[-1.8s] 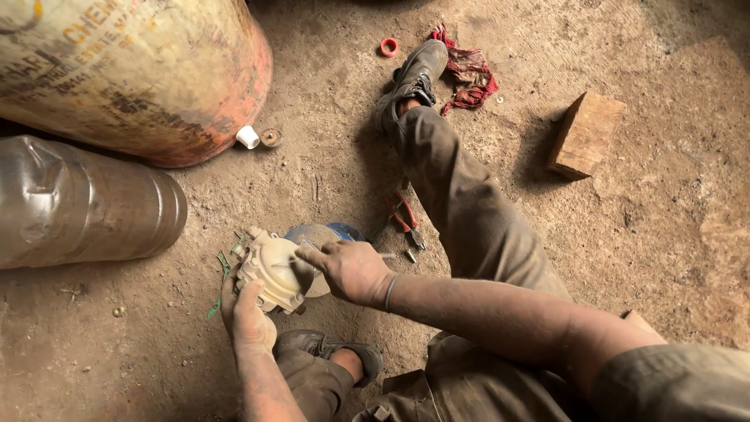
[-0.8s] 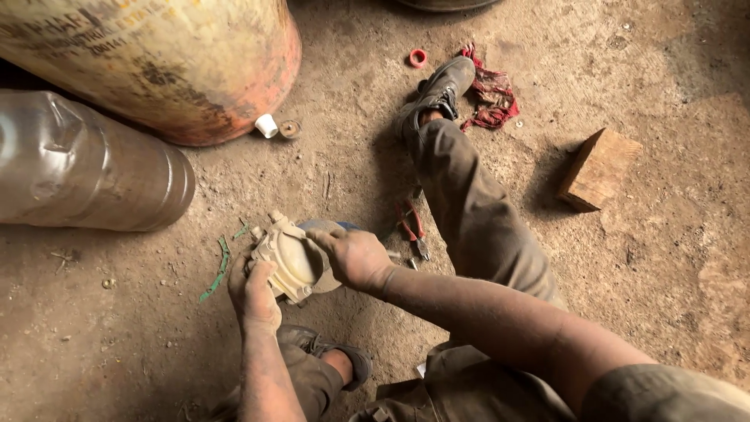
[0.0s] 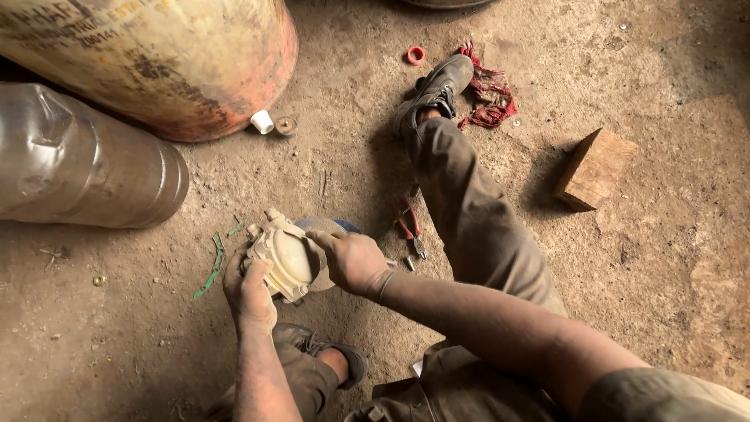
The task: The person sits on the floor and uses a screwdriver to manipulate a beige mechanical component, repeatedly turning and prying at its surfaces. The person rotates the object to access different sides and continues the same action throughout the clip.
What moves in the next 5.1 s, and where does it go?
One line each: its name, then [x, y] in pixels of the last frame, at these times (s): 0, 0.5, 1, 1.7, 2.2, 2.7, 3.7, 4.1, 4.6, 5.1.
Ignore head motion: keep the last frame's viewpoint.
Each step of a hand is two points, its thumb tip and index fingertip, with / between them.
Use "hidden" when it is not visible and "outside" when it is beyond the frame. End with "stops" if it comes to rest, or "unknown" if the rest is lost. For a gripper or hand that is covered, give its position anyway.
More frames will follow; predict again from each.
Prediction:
beige mechanical component: [282, 257] [279, 256] [278, 257] [285, 258] [290, 263] [289, 264] [293, 266] [298, 264] stops
flat-bladed screwdriver tool: [336, 247] [338, 253] [333, 262] [339, 247] [352, 249] [345, 234] [341, 246] [344, 254] [360, 242] [363, 237]
left hand: [264, 264]/[258, 241] [260, 257]/[256, 244] [261, 259]/[256, 248] [264, 260]/[260, 247] [282, 260]/[275, 253] [294, 257]/[281, 251] [292, 264]/[280, 257] [296, 264]/[285, 256] [295, 262]/[286, 256] [299, 258]/[286, 251]
right hand: [331, 252]/[311, 234] [332, 261]/[313, 242] [332, 269]/[309, 245] [331, 257]/[315, 235] [340, 248]/[329, 237] [337, 237]/[334, 231] [338, 253]/[339, 258] [337, 259]/[335, 259] [348, 256]/[352, 254] [343, 237]/[354, 245]

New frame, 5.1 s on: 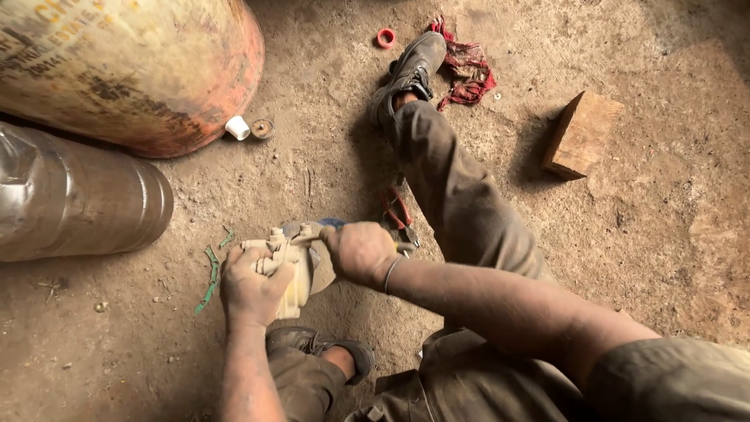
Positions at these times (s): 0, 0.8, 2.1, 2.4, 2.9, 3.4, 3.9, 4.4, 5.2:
flat-bladed screwdriver tool: [347, 241] [345, 242] [339, 241] [345, 252] [335, 248] [334, 246] [342, 260] [353, 245] [341, 243]
right hand: [326, 244]/[339, 250] [335, 248]/[340, 247] [335, 244]/[339, 246] [326, 257]/[327, 264] [347, 267]/[356, 262] [345, 267]/[354, 267] [331, 256]/[340, 257] [317, 248]/[342, 253] [314, 247]/[326, 247]

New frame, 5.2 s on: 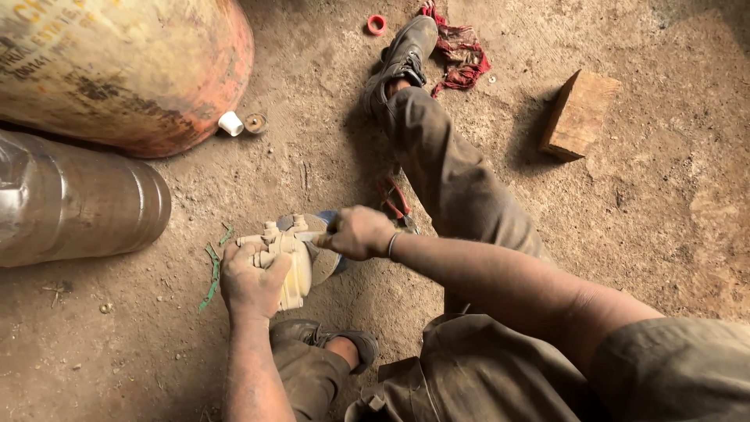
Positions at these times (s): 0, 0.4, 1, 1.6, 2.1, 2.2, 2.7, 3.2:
beige mechanical component: [281, 261] [282, 263] [271, 269] [286, 269] [268, 274] [267, 278] [283, 271] [286, 271]
flat-bladed screwdriver tool: [340, 236] [338, 239] [388, 220] [389, 240] [380, 250] [375, 253] [345, 243] [340, 243]
left hand: [283, 259]/[269, 252] [284, 259]/[269, 255] [297, 273]/[279, 263] [323, 270]/[304, 257] [280, 276]/[258, 271] [278, 278]/[256, 274] [319, 278]/[293, 269] [319, 284]/[303, 269]
right hand: [312, 241]/[325, 241] [311, 242]/[320, 251] [373, 221]/[384, 224] [377, 234]/[385, 240] [370, 249]/[379, 260] [366, 251]/[374, 265] [342, 245]/[354, 252] [336, 250]/[352, 250]

